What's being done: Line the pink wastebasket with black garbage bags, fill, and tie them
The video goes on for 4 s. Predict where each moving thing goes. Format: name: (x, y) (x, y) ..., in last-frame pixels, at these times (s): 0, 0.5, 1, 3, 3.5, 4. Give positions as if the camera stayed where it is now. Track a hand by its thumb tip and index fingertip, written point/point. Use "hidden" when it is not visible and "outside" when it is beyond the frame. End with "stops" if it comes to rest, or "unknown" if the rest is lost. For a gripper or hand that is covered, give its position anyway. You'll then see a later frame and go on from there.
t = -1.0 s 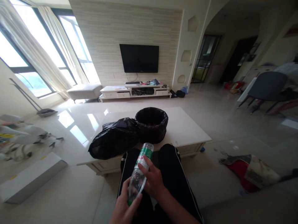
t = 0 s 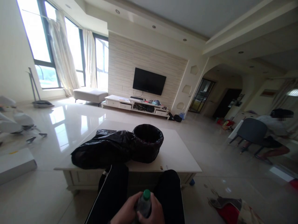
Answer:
left hand: (143, 210)/(148, 196) (142, 220)/(145, 203) (143, 222)/(144, 207) stops
right hand: (139, 215)/(144, 194) (137, 216)/(143, 193) (137, 218)/(141, 200) (138, 218)/(141, 202) stops

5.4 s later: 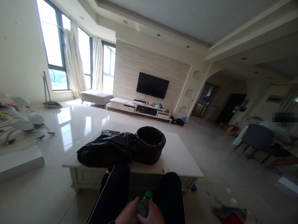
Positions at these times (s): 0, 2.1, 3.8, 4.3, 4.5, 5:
clear plastic bottle with green cap: (144, 205) (144, 206) (145, 208) (151, 192) (154, 185) (160, 166)
wastebasket lined with a black bag: (150, 145) (150, 145) (150, 145) (151, 144) (150, 148) (150, 158)
left hand: (144, 221)/(144, 208) (144, 220)/(144, 209) (138, 195)/(145, 179) (144, 154)/(145, 143) (144, 159)/(143, 155) (138, 175)/(139, 171)

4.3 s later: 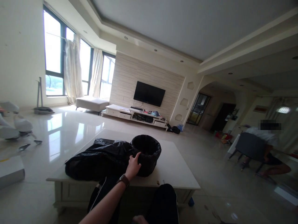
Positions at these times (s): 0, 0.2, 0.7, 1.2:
clear plastic bottle with green cap: (144, 209) (148, 199) (154, 178) (146, 166)
wastebasket lined with a black bag: (146, 154) (145, 158) (145, 169) (146, 169)
left hand: (138, 164)/(140, 153) (138, 171)/(138, 166) (131, 188)/(133, 184) (133, 190)/(134, 187)

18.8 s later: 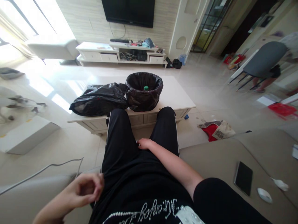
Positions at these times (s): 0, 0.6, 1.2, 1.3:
left hand: (96, 197)/(99, 192) (130, 170)/(138, 155) (127, 157)/(126, 164) (126, 154)/(122, 161)

